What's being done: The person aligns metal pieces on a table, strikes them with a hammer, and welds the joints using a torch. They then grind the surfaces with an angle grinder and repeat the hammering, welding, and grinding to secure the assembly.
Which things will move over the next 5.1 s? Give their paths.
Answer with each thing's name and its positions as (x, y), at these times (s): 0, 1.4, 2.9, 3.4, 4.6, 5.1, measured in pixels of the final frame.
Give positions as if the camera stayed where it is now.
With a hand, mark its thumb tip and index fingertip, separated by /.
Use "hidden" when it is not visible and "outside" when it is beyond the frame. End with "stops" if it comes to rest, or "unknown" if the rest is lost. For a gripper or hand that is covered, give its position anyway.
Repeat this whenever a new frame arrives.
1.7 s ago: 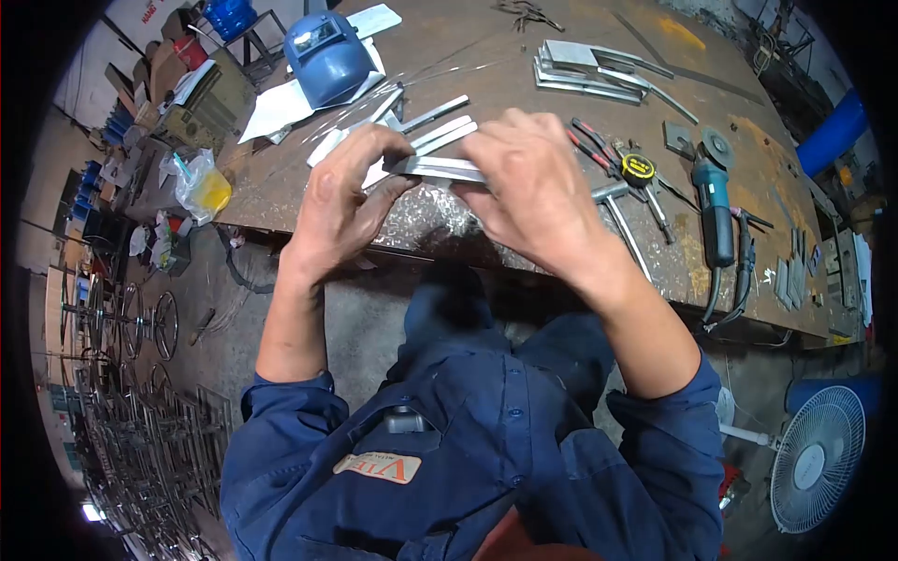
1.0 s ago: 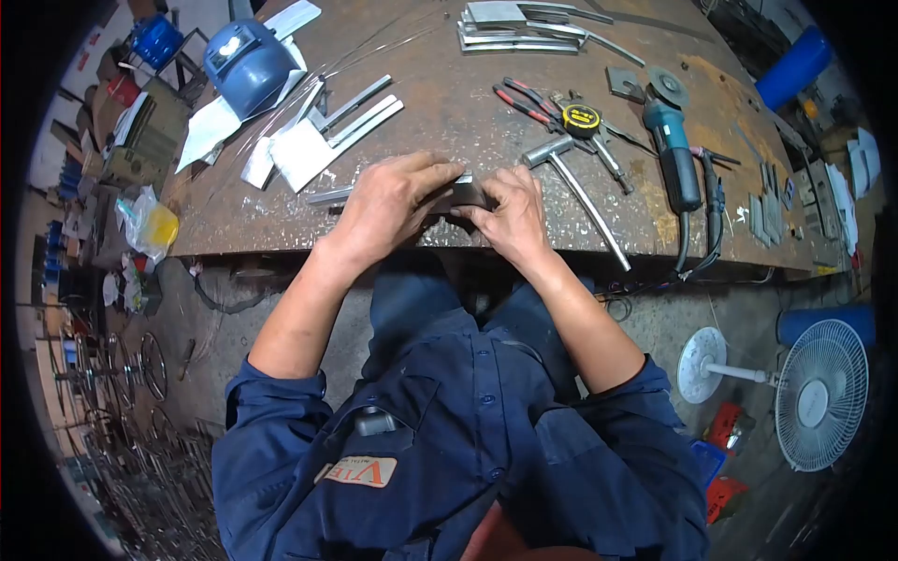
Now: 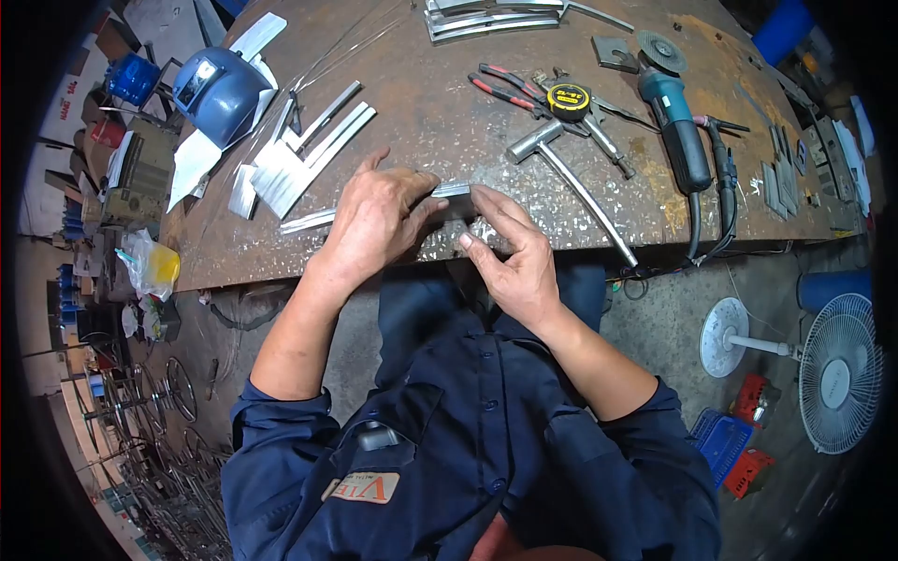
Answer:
TIG welding torch with pink nozzle: (723, 156) (666, 212) (540, 211) (540, 212) hidden (804, 382)
left hand: (440, 204)/(434, 184) (438, 205)/(432, 187) (436, 204)/(432, 184) (425, 203)/(424, 185) (648, 343)/(646, 293) (696, 297)/(689, 312)
right hand: (464, 241)/(473, 194) (643, 301)/(684, 199) (562, 280)/(571, 198) (559, 282)/(568, 199) unknown

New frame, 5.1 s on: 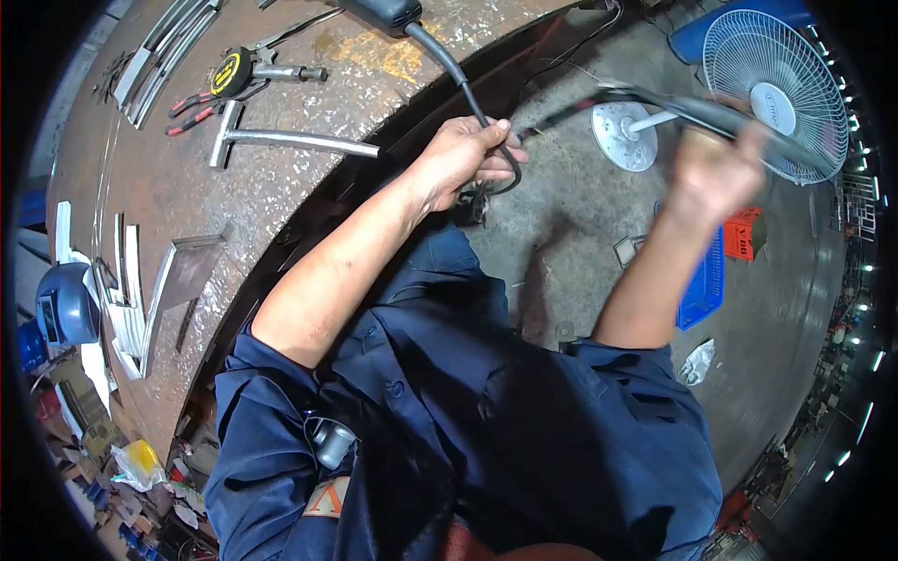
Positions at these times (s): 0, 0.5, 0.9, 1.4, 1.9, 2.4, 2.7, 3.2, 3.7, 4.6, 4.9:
metal plate and square tube assembly: (174, 278) (174, 278) (174, 278) (174, 278) (173, 294) (176, 289) (166, 302) (165, 302) (164, 300) (162, 307) (176, 289)
TIG welding torch with pink nozzle: (730, 123) (545, 133) (557, 160) (598, 198) (327, 13) (319, 15) (311, 17) stops
T-shaped steel hammer: (278, 139) (278, 139) (278, 139) (278, 139) (278, 139) (278, 139) (256, 145) (193, 161) (147, 245) (231, 157) (236, 165)
left hand: (504, 120)/(512, 140) (532, 95)/(542, 112) (532, 98)/(533, 111) (445, 229)/(432, 206) (142, 358)/(121, 343) (143, 359)/(155, 341) (150, 347)/(176, 348) (177, 311)/(156, 280) (171, 304)/(157, 283) (149, 368)/(163, 351) (136, 349)/(148, 329)
right hand: (759, 126)/(745, 110) (549, 127)/(526, 120) (580, 184)/(571, 142) (641, 210)/(630, 173) (367, 45)/outside (357, 44)/outside (258, 162)/(243, 132) (190, 177)/(178, 151) (164, 230)/(136, 227) (274, 135)/(249, 117) (279, 140)/(259, 124)

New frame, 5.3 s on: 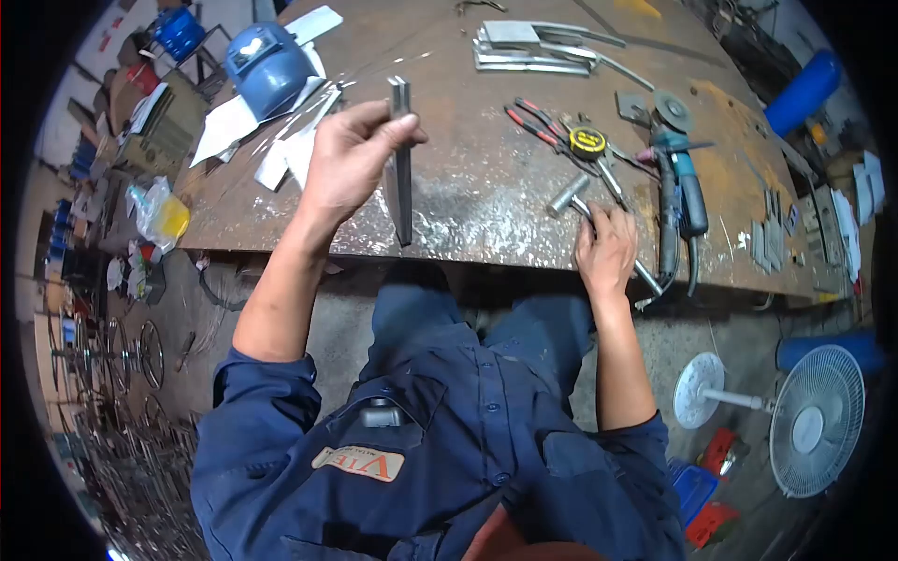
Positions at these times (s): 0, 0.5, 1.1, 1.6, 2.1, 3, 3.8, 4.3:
metal plate and square tube assembly: (401, 168) (397, 179) (396, 148) (426, 144) (482, 209) (467, 200) stops
TIG welding torch with pink nozzle: (666, 189) (666, 189) (666, 189) (668, 186) (729, 198) (602, 235) (599, 236) (594, 241)
T-shaped steel hammer: (596, 222) (566, 234) stops
left hand: (408, 118)/(413, 120) (404, 161)/(399, 152) (398, 160)/(384, 145) (431, 163)/(422, 137) (482, 229)/(484, 195) (463, 223)/(475, 186) (465, 223)/(476, 187) (470, 222)/(473, 184)
right hand: (586, 222)/(592, 203) (619, 191)/(634, 178) (601, 190)/(615, 176) (658, 226)/(689, 201) (698, 243)/(740, 200) (611, 316)/(640, 227) (603, 317)/(638, 225) (599, 320)/(628, 236)

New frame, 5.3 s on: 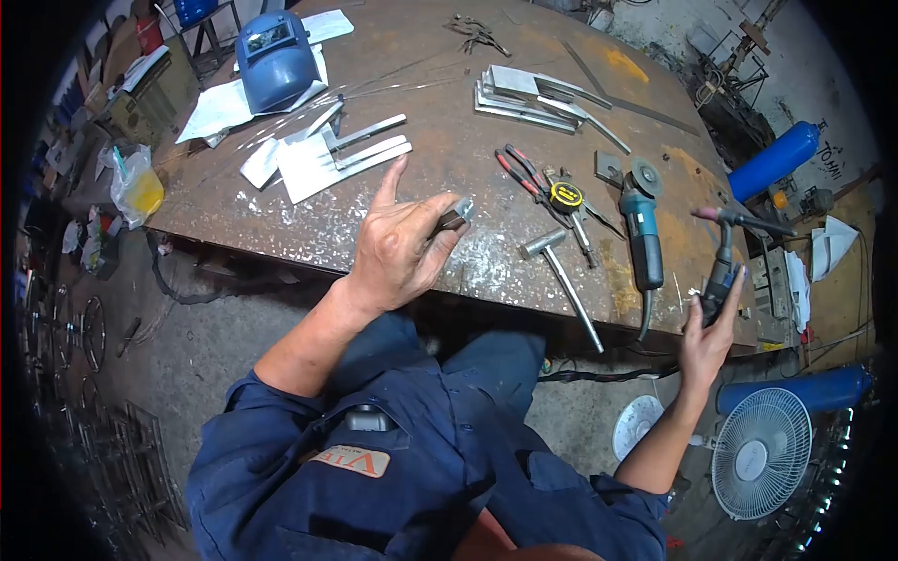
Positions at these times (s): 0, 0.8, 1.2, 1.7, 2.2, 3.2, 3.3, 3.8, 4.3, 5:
metal plate and square tube assembly: (449, 222) (396, 195) (409, 198) (447, 235) (419, 250) (422, 251) (423, 249) (424, 251) (432, 254) (421, 253)
TIG welding torch with pink nozzle: (721, 269) (686, 282) stops
T-shaped steel hammer: (567, 285) (567, 285) (567, 285) (567, 285) (560, 267) (559, 248) (534, 266) (558, 257) (561, 272) (561, 272)
left hand: (455, 229)/(460, 200) (402, 192)/(408, 174) (385, 182)/(389, 163) (397, 241)/(380, 227) (387, 251)/(366, 235) (385, 250)/(376, 226) stops
right hand: (699, 300)/(744, 268) (641, 242)/(649, 234) (398, 177)/(421, 174) (492, 242)/(503, 238) (559, 279)/(567, 277) (543, 267)/(547, 229) (535, 276)/(535, 238) (559, 272)/(560, 246) (492, 270)/(500, 247) (506, 277)/(520, 250)

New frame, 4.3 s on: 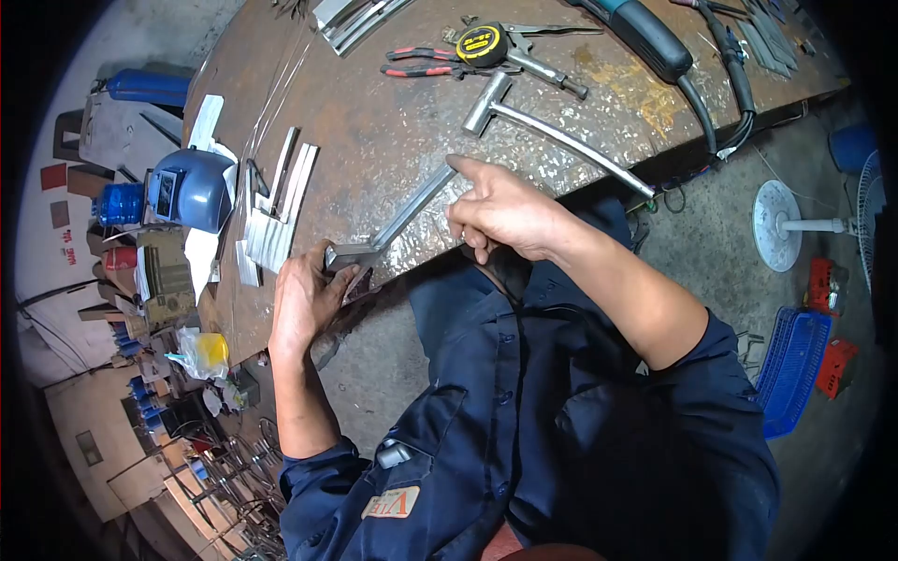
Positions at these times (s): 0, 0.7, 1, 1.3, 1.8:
metal plate and square tube assembly: (384, 238) (380, 242) (370, 246) (355, 228) (326, 230)
T-shaped steel hammer: (550, 135) (550, 135) (537, 121) (546, 119) (506, 123)
right hand: (448, 207)/(456, 162) (468, 203)/(473, 150) (530, 149)/(535, 111) (547, 135)/(548, 104) (490, 155)/(495, 140)

